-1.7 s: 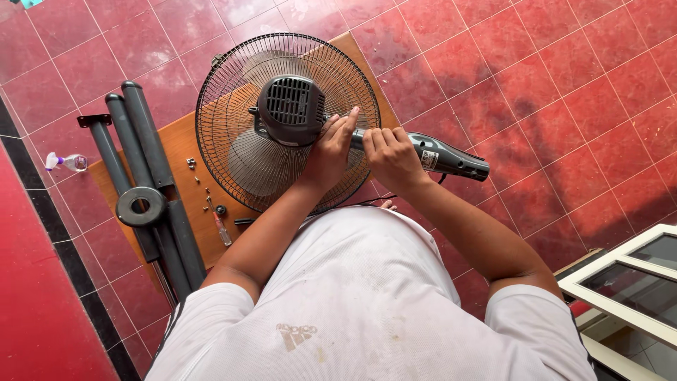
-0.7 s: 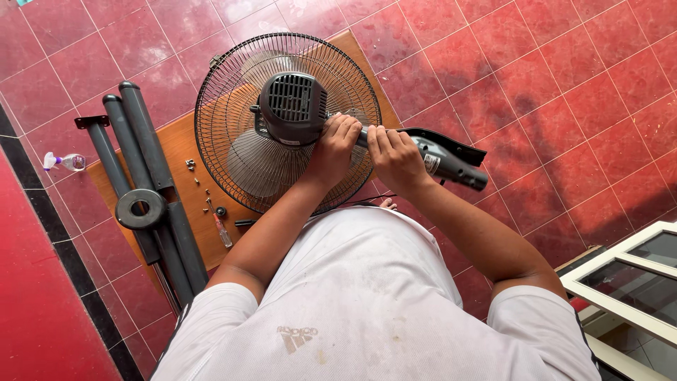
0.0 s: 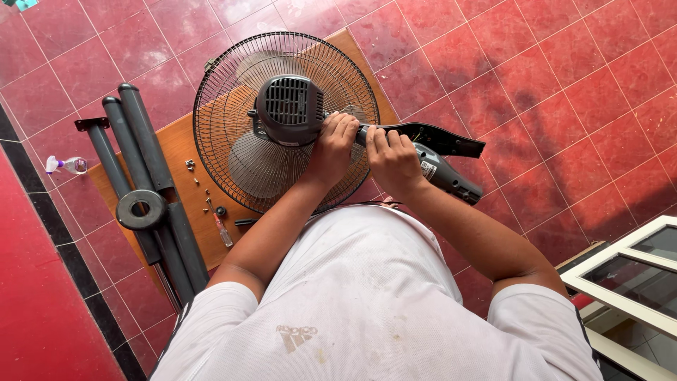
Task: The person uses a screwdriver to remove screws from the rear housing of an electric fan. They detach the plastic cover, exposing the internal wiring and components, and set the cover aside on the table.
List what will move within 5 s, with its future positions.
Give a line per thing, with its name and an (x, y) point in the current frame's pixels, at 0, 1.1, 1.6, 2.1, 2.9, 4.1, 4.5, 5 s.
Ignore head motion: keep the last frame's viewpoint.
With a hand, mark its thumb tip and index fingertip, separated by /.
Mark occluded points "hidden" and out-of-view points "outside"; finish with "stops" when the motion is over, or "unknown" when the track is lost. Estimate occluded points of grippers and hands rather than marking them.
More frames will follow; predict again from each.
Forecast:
dark gray plastic fan cover with label: (423, 164) (422, 176) (419, 185) (408, 190) (404, 176) (400, 152) stops
black power cord: (374, 196) (374, 196) (374, 196) hidden hidden (420, 191) stops
left hand: (348, 135)/(355, 119) (350, 155)/(364, 138) (341, 164)/(356, 152) (357, 201)/(360, 194) (396, 212)/(404, 203) (399, 161)/(410, 161) (397, 158)/(408, 158) (405, 168)/(406, 161)
right hand: (378, 146)/(375, 125) (372, 179)/(365, 158) (369, 183)/(363, 164) (357, 192)/(358, 158) (356, 162)/(361, 136) (422, 178)/(416, 174) (422, 173)/(412, 171) (426, 171)/(417, 176)

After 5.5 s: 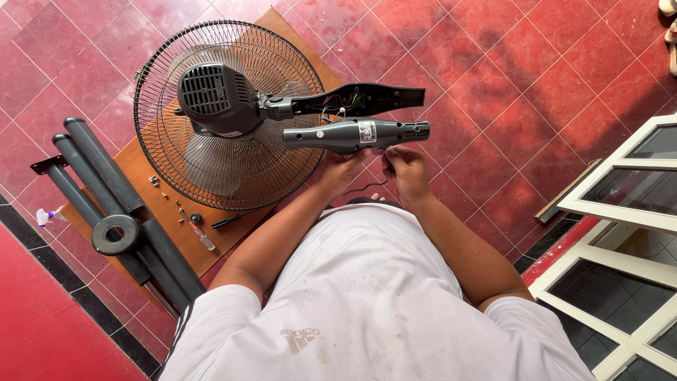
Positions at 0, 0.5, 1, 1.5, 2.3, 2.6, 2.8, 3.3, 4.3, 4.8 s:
dark gray plastic fan cover with label: (359, 135) (347, 144) (331, 152) (325, 155) (320, 192) (307, 212) (283, 231) (231, 272) (215, 268) (210, 263)
black power cord: (386, 177) (387, 166) (343, 129) (347, 158) stops
left hand: (370, 152)/(366, 144) (358, 162)/(357, 148) (344, 167)/(344, 154) (337, 173)/(335, 161) (337, 205)/(331, 187) (327, 223)/(318, 204) (277, 250)/(283, 232) (246, 289)/(203, 268) (235, 273)/(199, 272) (216, 270)/(200, 265)
right hand: (387, 150)/(382, 159) (390, 150)/(386, 141) (352, 150)/(351, 142) (371, 167)/(372, 167) (340, 214)/(320, 178) (331, 230)/(301, 199) (314, 238)/(277, 215) (264, 262)/(225, 257) (229, 253)/(217, 235) (214, 243)/(208, 243)

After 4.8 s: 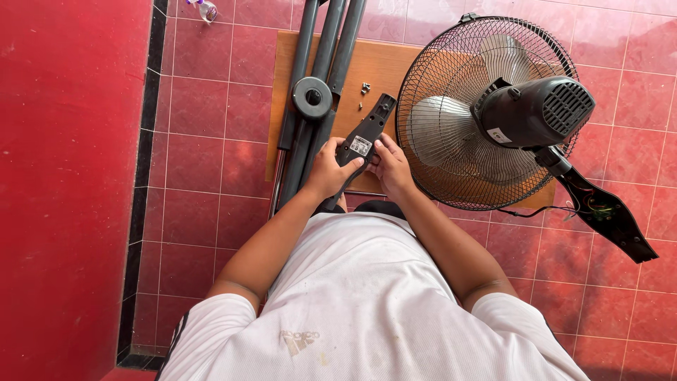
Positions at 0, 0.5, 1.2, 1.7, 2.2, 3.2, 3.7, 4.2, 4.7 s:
dark gray plastic fan cover with label: (357, 149) (373, 132) (381, 114) (385, 114) (358, 118) (348, 126) (352, 128) (357, 130) (364, 117)
left hand: (364, 160)/(348, 142) (370, 160)/(366, 130) (376, 139)/(379, 115) (376, 140)/(382, 116) (346, 113)/(360, 108) (340, 123)/(354, 108) (345, 127)/(356, 110) (353, 134)/(363, 111) (361, 117)/(360, 93)
right hand: (379, 142)/(368, 136) (393, 119)/(356, 121) (401, 112)/(361, 113) (405, 110)/(360, 107) (403, 99)/(383, 92) (376, 97)/(376, 86) (377, 102)/(375, 97) (374, 108)/(371, 99) (374, 115)/(374, 87)

